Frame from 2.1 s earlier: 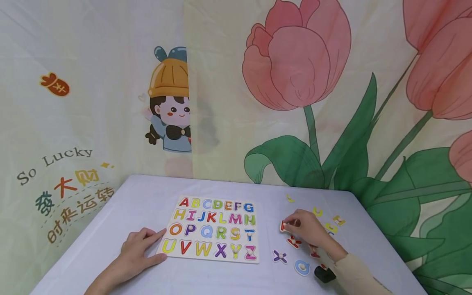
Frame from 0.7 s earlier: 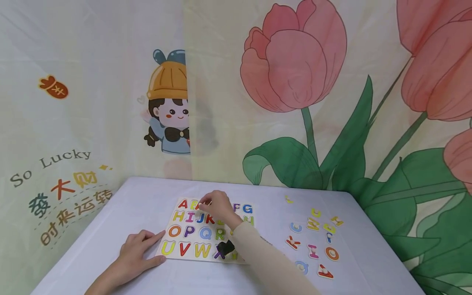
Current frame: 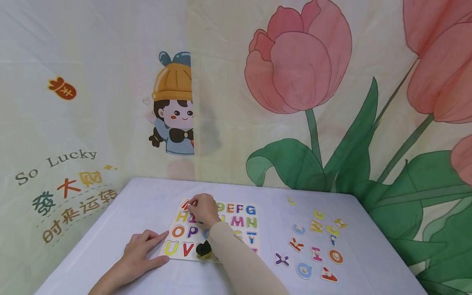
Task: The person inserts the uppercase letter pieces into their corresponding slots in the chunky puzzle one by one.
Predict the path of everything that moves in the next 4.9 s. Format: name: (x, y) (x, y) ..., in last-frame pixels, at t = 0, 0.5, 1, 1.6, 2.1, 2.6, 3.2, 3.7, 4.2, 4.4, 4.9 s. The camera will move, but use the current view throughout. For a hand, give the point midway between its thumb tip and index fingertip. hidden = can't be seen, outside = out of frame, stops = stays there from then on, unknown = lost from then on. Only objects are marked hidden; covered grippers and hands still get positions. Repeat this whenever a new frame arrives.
light blue letter C piece: (299, 229) (299, 229) (299, 229) (299, 229) (299, 229) (299, 229) (299, 229) (299, 229) (299, 229) (298, 228) (280, 223)
right hand: (186, 207) (186, 204) (183, 204) (183, 203) (191, 201) (237, 204) (295, 227) (299, 229) (298, 230) (296, 230) (279, 225)

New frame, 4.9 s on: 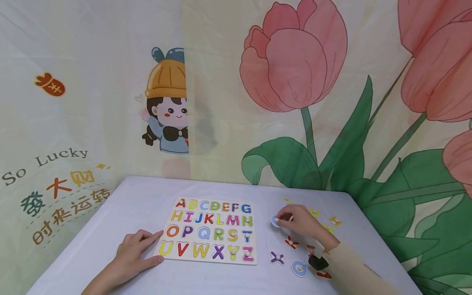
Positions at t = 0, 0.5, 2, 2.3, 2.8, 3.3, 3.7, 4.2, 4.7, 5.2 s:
light blue letter C piece: (276, 222) (243, 209) (203, 205) stops
red letter K piece: (291, 243) (291, 243) (291, 243) (291, 243) (291, 243) (291, 243) (291, 243) (291, 243) (291, 243) (283, 238)
right hand: (275, 223) (241, 211) (201, 205) (201, 205) (203, 204) (226, 203) (261, 218) (289, 240) (289, 243) (281, 238)

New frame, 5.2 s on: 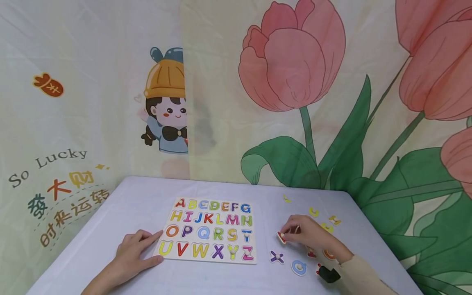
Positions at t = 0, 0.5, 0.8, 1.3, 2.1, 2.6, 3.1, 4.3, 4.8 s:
red letter K piece: (282, 237) (247, 221) (227, 218) (210, 217) stops
pink letter I piece: (311, 252) (311, 252) (311, 252) (311, 252) (311, 252) (311, 252) (311, 252) (303, 244) (254, 226)
right hand: (280, 237) (245, 224) (224, 219) (208, 218) (203, 218) (226, 219) (298, 238) (300, 246) (252, 227)

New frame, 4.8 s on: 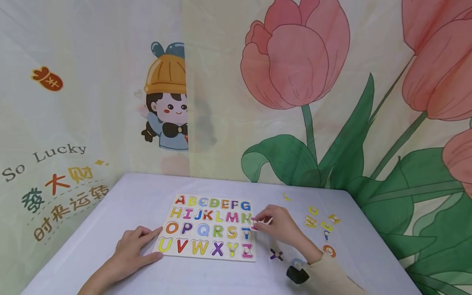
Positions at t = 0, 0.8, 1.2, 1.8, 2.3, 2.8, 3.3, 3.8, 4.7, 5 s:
pink letter I piece: (254, 224) (189, 213) stops
purple letter X piece: (277, 255) (277, 255) (277, 255) (277, 255) (277, 255) (276, 255) (275, 255) (253, 250) (217, 248) (217, 248)
right hand: (252, 225) (188, 213) (184, 214) (188, 214) (247, 233) (278, 258) (275, 257) (252, 252) (214, 249) (213, 250)

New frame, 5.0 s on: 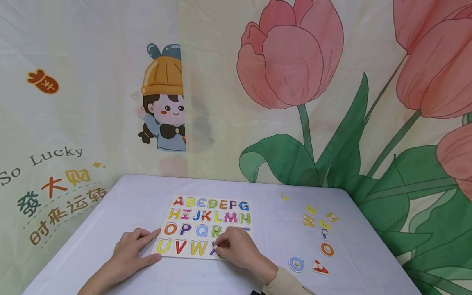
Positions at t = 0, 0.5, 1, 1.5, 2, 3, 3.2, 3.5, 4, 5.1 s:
light blue letter Q piece: (296, 264) (296, 264) (296, 264) (296, 264) (282, 255) (209, 231) (202, 231) stops
right hand: (212, 250) (246, 246) (294, 260) (294, 267) (281, 257) (206, 231) (201, 231) (198, 231) (197, 231) (321, 245)

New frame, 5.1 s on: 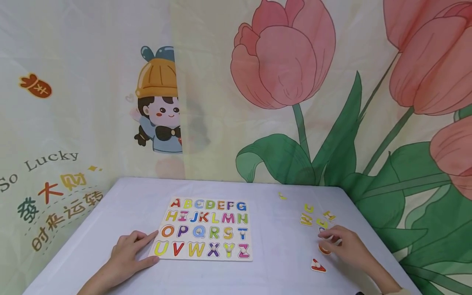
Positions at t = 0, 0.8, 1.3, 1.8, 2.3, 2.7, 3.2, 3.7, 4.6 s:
orange letter O piece: (324, 248) (323, 247) (291, 234) (211, 229) (175, 230) (168, 231) stops
right hand: (318, 243) (322, 249) (288, 235) (208, 230) (171, 231) (166, 230) (162, 230) (189, 224) (306, 218)

